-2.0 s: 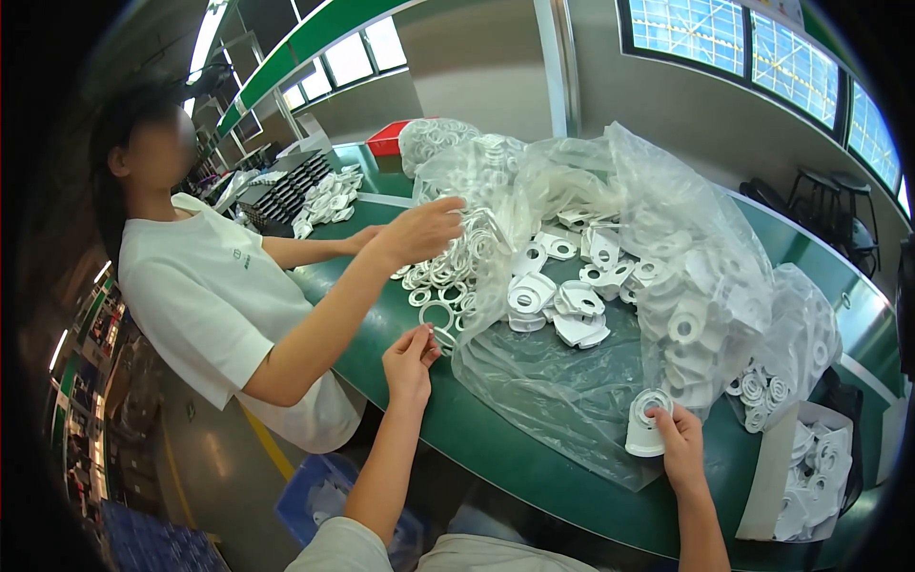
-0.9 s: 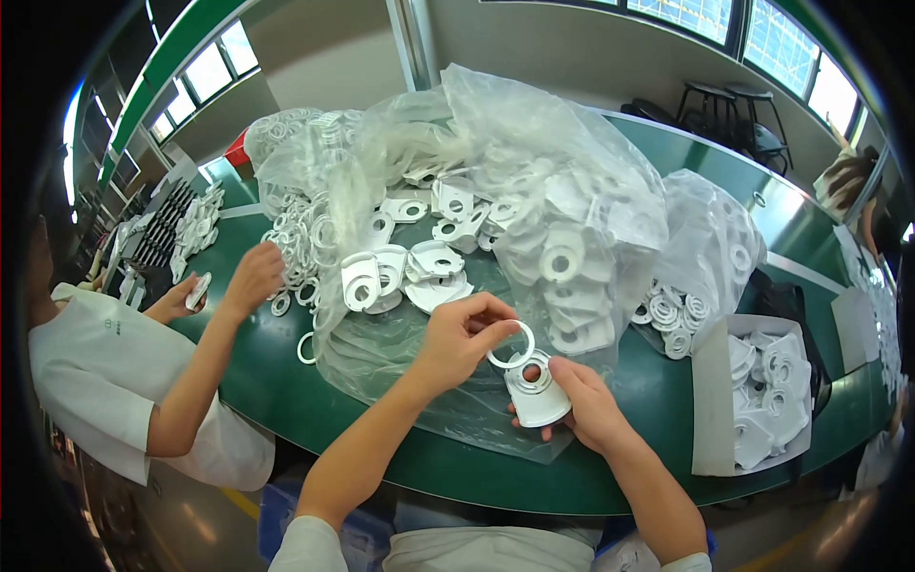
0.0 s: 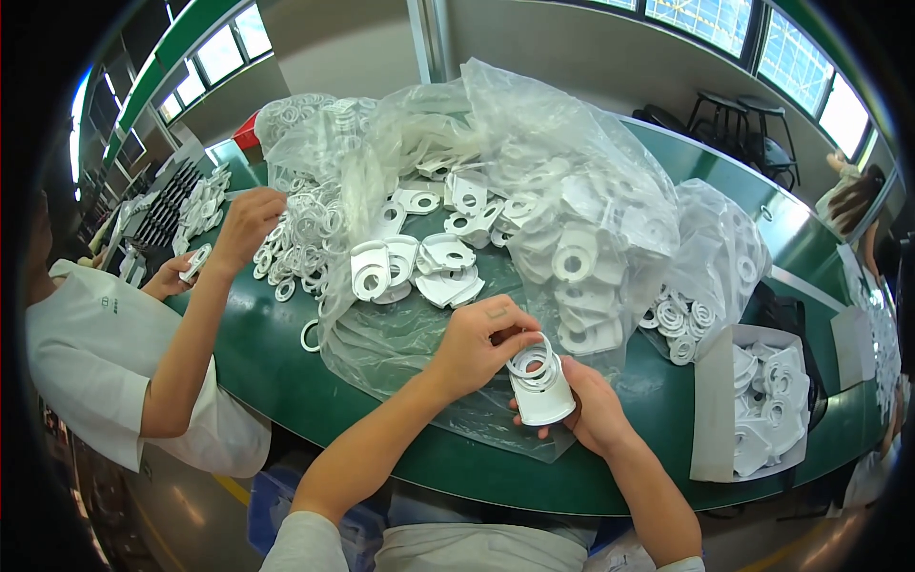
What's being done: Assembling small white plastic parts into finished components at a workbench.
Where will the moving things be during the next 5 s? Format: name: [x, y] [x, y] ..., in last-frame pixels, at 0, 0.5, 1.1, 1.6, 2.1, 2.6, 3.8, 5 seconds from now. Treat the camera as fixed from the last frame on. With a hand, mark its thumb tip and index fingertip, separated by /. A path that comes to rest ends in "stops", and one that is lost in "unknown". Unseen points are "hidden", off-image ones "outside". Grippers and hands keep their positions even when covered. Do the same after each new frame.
white plastic plate with round hole: [540, 389] [540, 390] [544, 382] [563, 366] [562, 369] [559, 381] [551, 380] [742, 376]
thin white plastic ring: [529, 356] [535, 367] [542, 364] [565, 349] [563, 350] [562, 354] [545, 363] hidden
white plastic plate with round hole: hidden hidden hidden hidden hidden hidden [447, 253] [469, 293]
left hand: [535, 338]/[534, 327] [542, 353]/[546, 339] [531, 334]/[536, 325] [532, 337]/[540, 326] [540, 346]/[549, 342] [551, 355]/[560, 340] [548, 356]/[548, 347] [487, 297]/[489, 274]
right hand: [567, 354]/[525, 366] [564, 357]/[525, 367] [545, 384]/[530, 358] [561, 372]/[552, 344] [560, 367]/[553, 346] [570, 356]/[550, 365] [551, 378]/[550, 362] [742, 390]/[764, 356]

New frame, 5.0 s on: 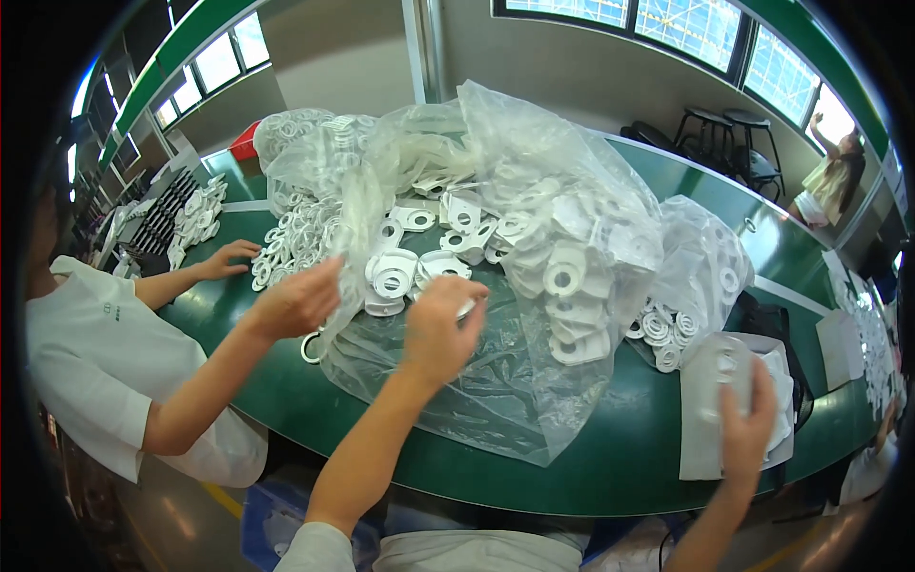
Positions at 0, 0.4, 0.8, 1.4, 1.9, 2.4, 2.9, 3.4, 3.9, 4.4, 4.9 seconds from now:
white plastic plate with round hole: [725, 379] [769, 402] [747, 396] [745, 376] [775, 361] stops
white plastic plate with round hole: [466, 307] [409, 272] [461, 288] [500, 318] [504, 328] [523, 354] [534, 378] [543, 366] [529, 374] [529, 370] [536, 373]
white grooved round insert: hidden hidden hidden hidden hidden hidden [618, 347] [543, 346] [527, 357] stops
thin white plastic ring: hidden hidden hidden hidden hidden [314, 348] [314, 348] [314, 348] [311, 350] [317, 348] [527, 324]
left hand: [482, 311]/[484, 290] [428, 262]/[429, 252] [447, 274]/[444, 269] [483, 312]/[485, 306] [488, 320]/[489, 314] [506, 333]/[507, 322] [534, 346]/[541, 345] [536, 344]/[546, 330] [310, 345]/[308, 340] [305, 340]/[304, 332] [511, 315]/[513, 307]
right hand: [726, 393]/[746, 360] [768, 413]/[779, 387] [758, 390]/[771, 370] [757, 398]/[763, 373] [785, 377]/[788, 373] [663, 369]/[664, 355] [631, 357]/[632, 349] [562, 360]/[564, 332] [537, 365]/[522, 355] [536, 360]/[520, 350] [547, 355]/[524, 349]

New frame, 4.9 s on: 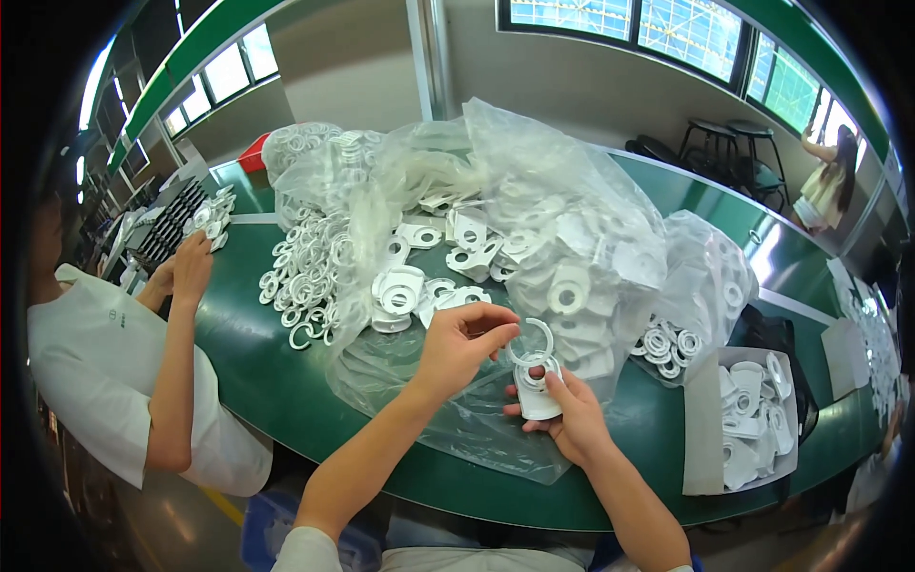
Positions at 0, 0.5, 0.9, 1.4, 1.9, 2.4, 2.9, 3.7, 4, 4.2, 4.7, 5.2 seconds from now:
white plastic plate with round hole: [539, 389] [536, 386] [539, 388] [540, 388] [547, 389] [544, 394] [538, 411] [543, 397] [527, 411] [534, 400] [568, 390] [772, 370]
white grooved round insert: [536, 373] [533, 370] [536, 372] [537, 372] [543, 374] [543, 379] [536, 399] [542, 382] [525, 394] [531, 387] [568, 374] hidden
thin white plastic ring: [530, 340] [534, 366] [537, 371] [539, 371] [545, 371] [544, 375] [536, 395] [542, 379] [526, 393] [531, 384] [569, 373] hidden
left hand: [514, 332]/[516, 323] [522, 355]/[523, 349] [518, 357]/[522, 347] [521, 365]/[529, 357] [523, 372]/[531, 358] [529, 376]/[540, 360] [528, 378]/[526, 379] [538, 393]/[546, 363] [527, 376]/[531, 374] [532, 387]/[538, 365] [523, 378]/[529, 338] [488, 359]/[497, 327]
right hand: [550, 371]/[528, 365] [553, 369]/[525, 363] [538, 387]/[529, 361] [539, 391]/[532, 362] [548, 379]/[534, 368] [552, 376]/[531, 378] [551, 381]/[534, 406] [566, 370]/[536, 380] [536, 397]/[518, 390] [536, 412]/[525, 382] [575, 400]/[574, 372] [779, 393]/[785, 373]

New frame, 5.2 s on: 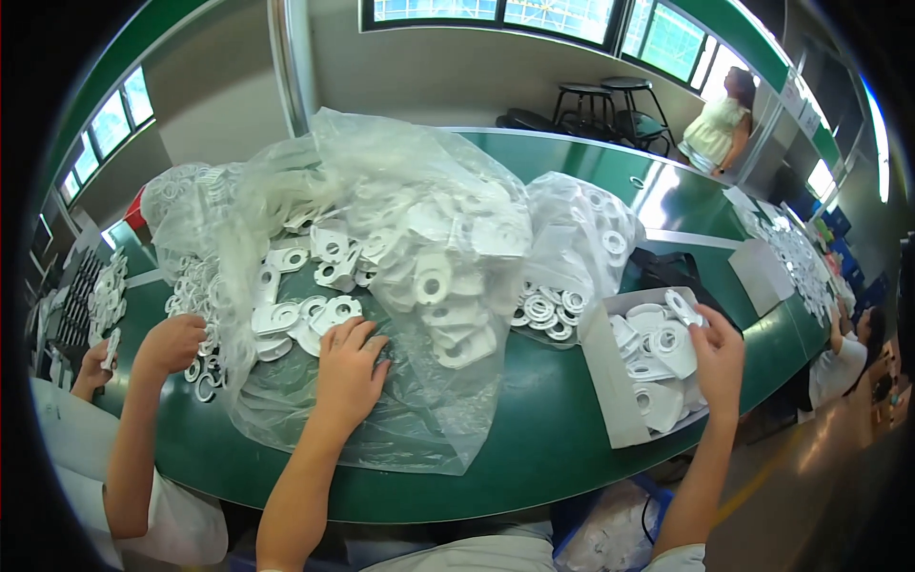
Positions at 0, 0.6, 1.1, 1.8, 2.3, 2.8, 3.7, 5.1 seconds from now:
white plastic plate with round hole: [337, 313] [343, 316] [400, 329] [444, 359] [424, 348] [427, 369] [415, 397] [413, 387]
white grooved round insert: hidden [547, 307] [550, 308] [473, 347] [480, 329] [442, 352] [423, 372] [416, 374]
thin white plastic ring: hidden [208, 384] [208, 384] [208, 384] [208, 384] [208, 384] [204, 390] [408, 370]
left hand: [383, 365]/[383, 331] [354, 352]/[335, 332] [394, 364]/[382, 340] [442, 394]/[432, 341] [416, 363]/[420, 329] [412, 356]/[440, 340] [219, 403]/[212, 399] [395, 360]/[402, 365]
right hand: [698, 329]/[700, 308] [547, 319]/[553, 303] [548, 320]/[555, 311] [484, 343]/[482, 336] [487, 350]/[490, 340] [453, 373]/[449, 363] [437, 359]/[421, 360] [435, 360]/[414, 361]

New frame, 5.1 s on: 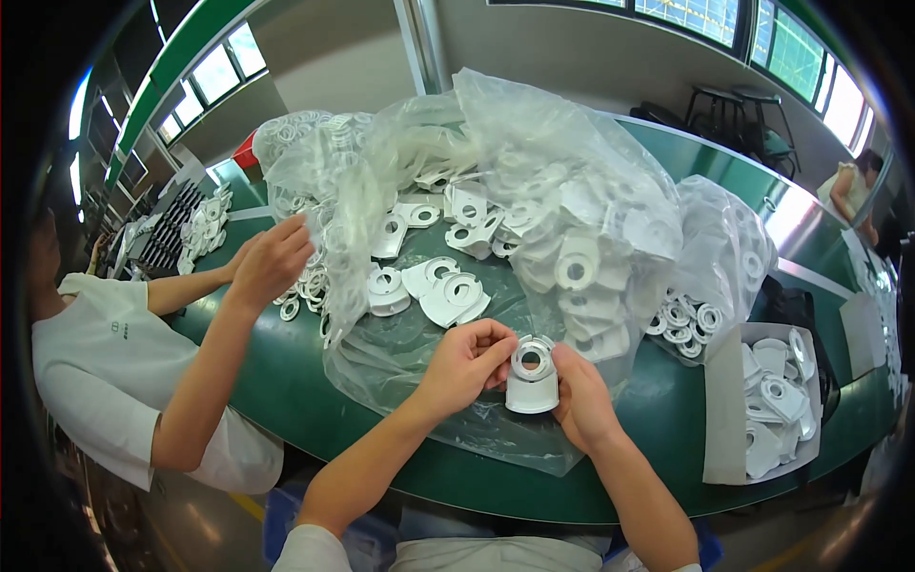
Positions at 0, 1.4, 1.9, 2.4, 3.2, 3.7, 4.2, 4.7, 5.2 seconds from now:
left hand: [513, 342]/[518, 348] [511, 349]/[511, 341] [516, 349]/[520, 338] [523, 359]/[523, 339] [513, 349]/[523, 329] [515, 348]/[524, 329] [517, 351]/[526, 330] [518, 351]/[526, 336] [517, 351]/[522, 342]
right hand: [554, 350]/[530, 345] [530, 379]/[541, 323] [534, 378]/[541, 325] [526, 384]/[528, 338] [536, 379]/[526, 342] [541, 399]/[525, 341] [525, 387]/[522, 340] [534, 382]/[535, 338] [544, 365]/[531, 350]

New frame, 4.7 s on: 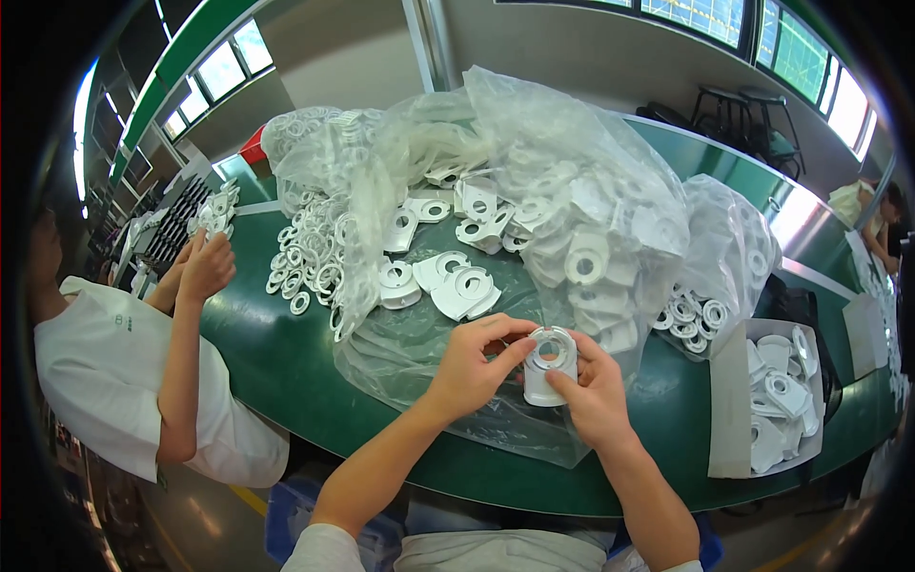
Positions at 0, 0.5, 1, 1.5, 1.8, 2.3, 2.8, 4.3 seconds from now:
white plastic plate with round hole: [549, 368] [558, 363] [548, 384] [556, 371] [552, 367] [763, 370] [792, 364] [781, 354]
white grooved round insert: [549, 350] [555, 347] [552, 350] [549, 353] [546, 349] [759, 355] [789, 355] [781, 349]
thin white plastic ring: [550, 347] [555, 345] [552, 347] [549, 350] [547, 347] [755, 352] [788, 352] hidden
white plastic plate with round hole: [466, 289] [466, 289] [466, 289] [466, 289] [466, 289] [466, 289] [490, 306] [533, 347]
left hand: [531, 342]/[539, 328] [530, 342]/[534, 333] [538, 356]/[542, 349] [545, 369]/[554, 324] [540, 362]/[549, 326] [481, 312]/[476, 271] [492, 311]/[494, 293] [536, 343]/[540, 329]
right hand: [546, 373]/[547, 330] [556, 356]/[544, 341] [549, 359]/[537, 369] [579, 340]/[548, 347] [554, 373]/[539, 343] [756, 381]/[776, 332] [791, 392]/[815, 345] [556, 344]/[548, 329]

